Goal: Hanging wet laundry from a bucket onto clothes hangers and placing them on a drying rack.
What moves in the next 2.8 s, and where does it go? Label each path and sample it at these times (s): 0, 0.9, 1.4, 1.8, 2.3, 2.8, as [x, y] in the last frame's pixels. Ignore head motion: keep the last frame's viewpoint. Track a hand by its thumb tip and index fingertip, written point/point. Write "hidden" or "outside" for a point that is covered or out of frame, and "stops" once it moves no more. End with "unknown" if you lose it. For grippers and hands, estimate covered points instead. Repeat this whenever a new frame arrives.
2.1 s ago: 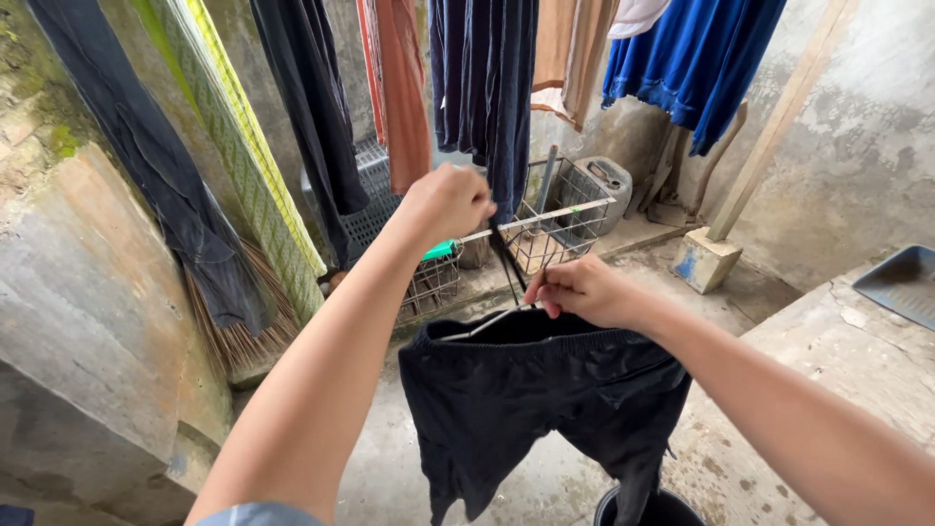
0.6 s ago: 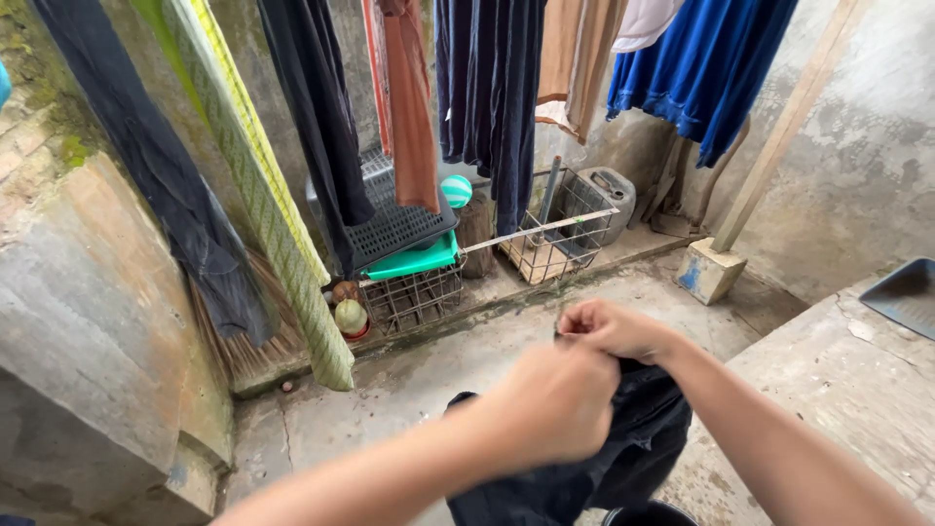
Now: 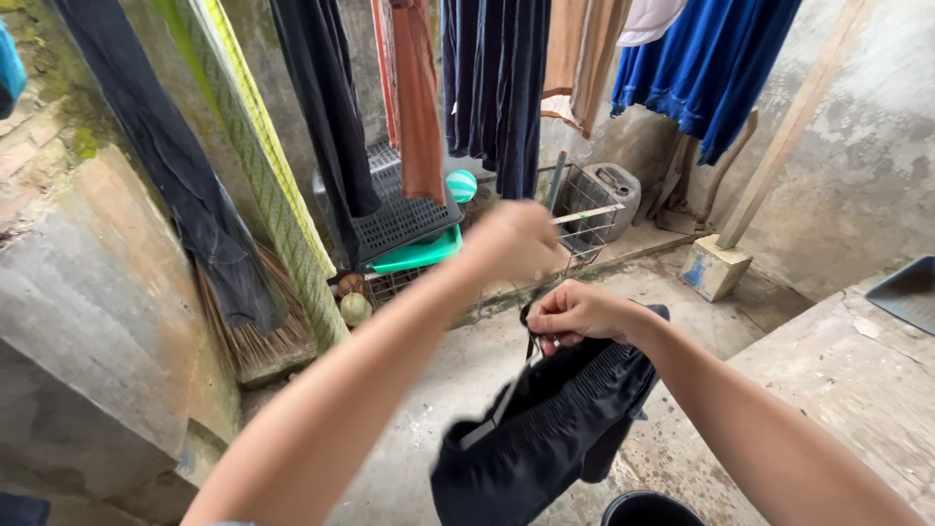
black drawstring shorts: [548, 431] [570, 400] [547, 387] [548, 359] [549, 367] [561, 362]
thin wire hanger: [519, 380] [542, 296] [549, 269] [568, 230] [575, 229] [499, 200]
left hand: [562, 267]/[549, 262] [579, 214]/[552, 182] [566, 209]/[554, 185] [434, 289]/[442, 281] [465, 276]/[444, 253] [490, 256]/[473, 255]
right hand: [535, 329]/[547, 342] [559, 269]/[546, 266] [557, 251]/[555, 247] [577, 207]/[577, 203] [587, 204]/[587, 201] [507, 198]/[504, 195]

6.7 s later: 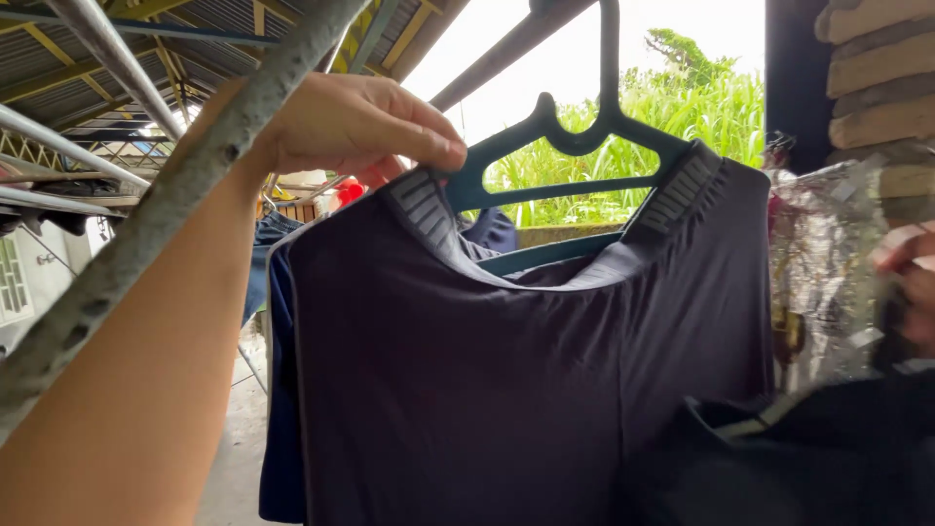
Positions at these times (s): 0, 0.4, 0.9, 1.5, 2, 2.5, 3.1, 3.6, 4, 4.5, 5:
black drawstring shorts: [818, 468] [750, 427] [627, 393] [649, 381] [623, 426] [552, 463] [588, 480] [588, 480] [588, 480] hidden hidden
thin wire hanger: [782, 413] [708, 229] [594, 151] [588, 93] [590, 140] [587, 209] hidden hidden hidden hidden hidden
dark purple garment on a teal plastic hanger: [511, 365] [405, 413] [311, 427] outside outside outside outside hidden hidden hidden hidden
left hand: [458, 138]/[470, 138] [453, 156]/[422, 188] [415, 152]/[388, 138] [492, 174]/[486, 170] [479, 230]/[448, 220] [399, 482]/[369, 438] outside outside unknown
right hand: [892, 319]/[874, 308] [738, 167]/[725, 155] [613, 85]/[608, 82] [604, 28]/[598, 23] [602, 117]/[583, 97] [750, 371]/[740, 370] outside outside unknown

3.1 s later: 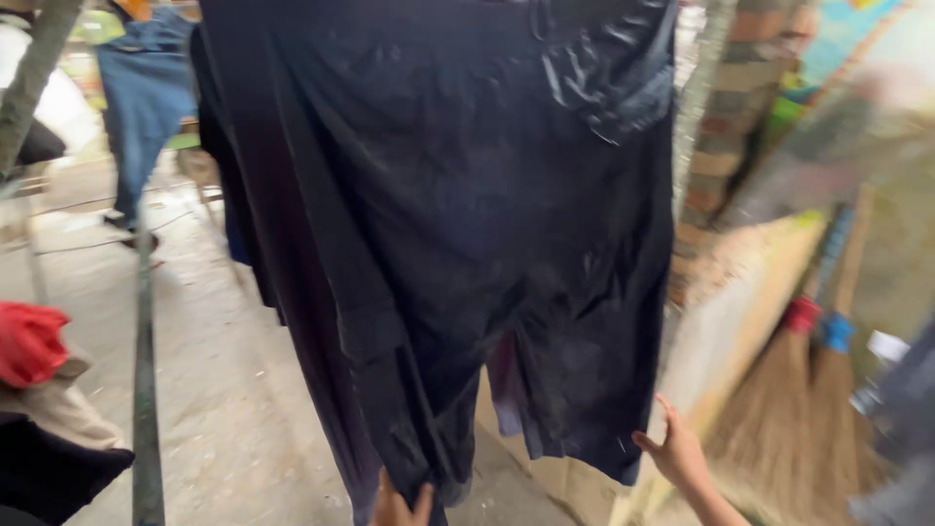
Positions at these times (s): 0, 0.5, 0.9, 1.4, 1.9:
left hand: [429, 479]/[387, 459] outside outside outside outside
right hand: [634, 434]/[659, 392] outside outside unknown

